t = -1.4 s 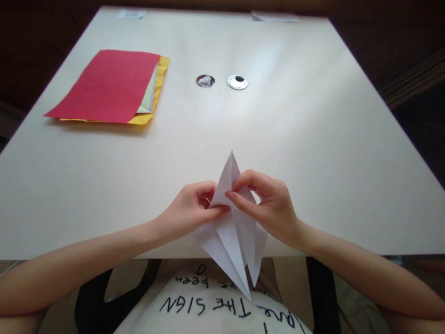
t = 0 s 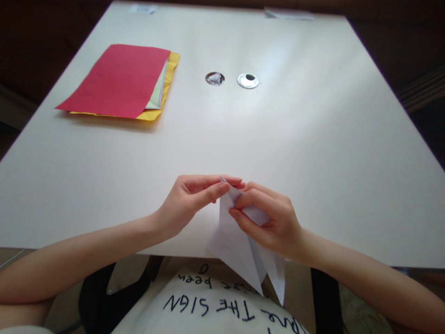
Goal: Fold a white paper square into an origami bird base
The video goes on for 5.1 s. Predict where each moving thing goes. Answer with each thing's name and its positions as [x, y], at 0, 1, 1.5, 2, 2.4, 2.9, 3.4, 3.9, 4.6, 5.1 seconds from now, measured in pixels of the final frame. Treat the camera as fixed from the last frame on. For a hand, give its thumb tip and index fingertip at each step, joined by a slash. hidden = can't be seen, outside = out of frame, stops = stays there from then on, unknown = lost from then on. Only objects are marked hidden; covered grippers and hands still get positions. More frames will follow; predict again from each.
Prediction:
white folded origami paper: [243, 238] [243, 237] [246, 237] [243, 230] [244, 230] [244, 228] [242, 228] [241, 227] [242, 230] [242, 226]
left hand: [230, 184]/[239, 183] [230, 183]/[230, 182] [233, 192]/[239, 187] [230, 188]/[228, 191] [236, 196]/[241, 191] [237, 195]/[240, 192] [235, 194]/[232, 196] [234, 193]/[229, 197] [234, 195]/[228, 198] [231, 193]/[226, 198]
right hand: [237, 210]/[243, 218] [239, 206]/[240, 216] [236, 208]/[241, 214] [237, 204]/[240, 208] [240, 204]/[249, 213] [242, 195]/[247, 203] [241, 195]/[244, 202] [241, 195]/[245, 201] [240, 199]/[246, 203] [240, 196]/[252, 194]

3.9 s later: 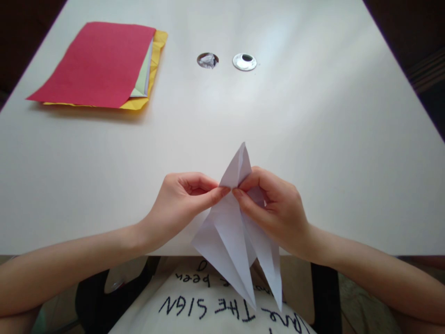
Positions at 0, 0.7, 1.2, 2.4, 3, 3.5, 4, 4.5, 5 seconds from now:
white folded origami paper: [240, 226] [241, 230] [240, 225] [238, 246] [238, 246] [238, 249] [238, 251] stops
left hand: [231, 188]/[226, 193] [231, 191]/[225, 194] [228, 189]/[223, 194] [228, 188]/[230, 193] [227, 185]/[219, 196] [225, 184]/[215, 188] [223, 182]/[218, 180] [224, 185]/[220, 182] [222, 186]/[217, 190]
right hand: [239, 190]/[244, 197] [238, 194]/[245, 200] [238, 192]/[251, 189] [235, 205]/[253, 205] [235, 207]/[250, 209] [235, 211]/[250, 211] [236, 212]/[252, 214] [236, 211]/[255, 220] [238, 211]/[256, 219]

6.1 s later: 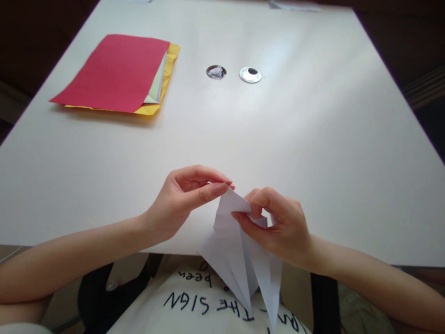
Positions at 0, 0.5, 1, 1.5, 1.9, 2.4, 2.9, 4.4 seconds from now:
left hand: [227, 185]/[228, 184] [228, 188]/[229, 187] [228, 188]/[227, 188] [223, 180]/[227, 186] [226, 178]/[222, 184] [229, 184]/[225, 185] [228, 181]/[226, 184] [225, 180]/[222, 178]
right hand: [239, 214]/[260, 220] [239, 215]/[260, 221] [241, 214]/[260, 221] [239, 215]/[258, 222] [238, 216]/[258, 216] [237, 214]/[258, 212] [237, 213]/[259, 208] [236, 215]/[255, 211]

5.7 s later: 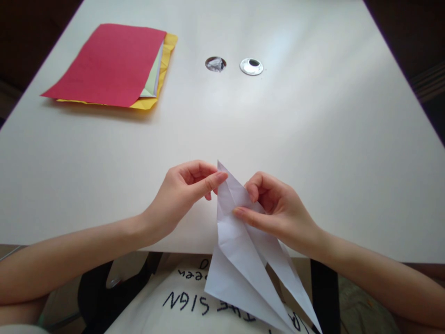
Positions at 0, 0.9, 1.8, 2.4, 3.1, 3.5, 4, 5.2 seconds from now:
white folded origami paper: [248, 246] [250, 240] [242, 227] [239, 234] [236, 225] stops
left hand: [227, 174]/[223, 181] [235, 188]/[217, 203] [227, 178]/[217, 190] [227, 176]/[223, 184] [226, 181]/[223, 187] [226, 181]/[222, 189] [226, 182]/[220, 191] [234, 188]/[228, 196]
right hand: [237, 210]/[257, 204] [240, 205]/[248, 200] [239, 206]/[243, 203] [239, 207]/[238, 206] [235, 205]/[232, 208] [238, 204]/[236, 209] [240, 205]/[239, 212] [241, 205]/[244, 213]

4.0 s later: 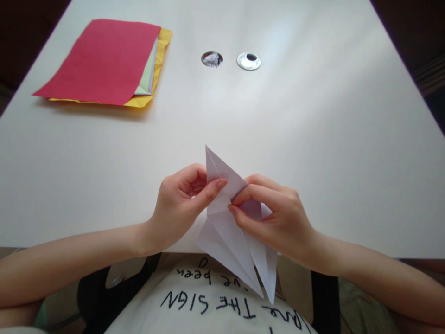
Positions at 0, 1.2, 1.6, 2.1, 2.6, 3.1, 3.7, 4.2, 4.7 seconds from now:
white folded origami paper: [236, 226] [237, 226] [236, 238] [238, 245] [241, 243] [240, 242] [237, 244] stops
left hand: [223, 181]/[217, 191] [231, 188]/[226, 196] [238, 200]/[234, 206] [241, 212]/[238, 221] [236, 198]/[233, 207] [235, 197]/[234, 201] [234, 197]/[233, 200] [234, 195]/[233, 195] [236, 197]/[236, 199]
right hand: [238, 204]/[237, 212] [239, 205]/[242, 213] [244, 189]/[249, 169] [238, 199]/[241, 207] [243, 195]/[242, 200] [240, 200]/[249, 209] [234, 207]/[251, 217] [235, 208]/[251, 218] [235, 211]/[247, 222]

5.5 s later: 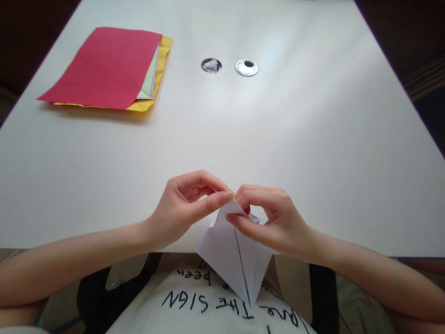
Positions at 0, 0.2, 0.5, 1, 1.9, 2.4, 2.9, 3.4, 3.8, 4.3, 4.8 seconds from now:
white folded origami paper: [234, 245] [234, 245] [234, 245] [239, 235] [248, 226] [255, 225] [243, 206] [235, 205] [236, 197] [238, 190] [241, 193]
left hand: [231, 195]/[229, 198] [232, 193]/[229, 195] [232, 189]/[225, 199] [238, 199]/[231, 208] [234, 198]/[231, 206] [232, 194]/[231, 199] [225, 183]/[226, 185] [221, 183]/[226, 185] [226, 180]/[218, 186] [226, 174]/[227, 157] [226, 189]/[237, 184]
right hand: [234, 217]/[243, 225] [233, 218]/[246, 227] [230, 218]/[245, 225] [241, 197]/[250, 205] [266, 178]/[271, 183] [275, 172]/[282, 180] [259, 180]/[262, 186] [240, 189]/[237, 190] [246, 182]/[247, 181] [246, 175]/[247, 151] [249, 174]/[251, 164]

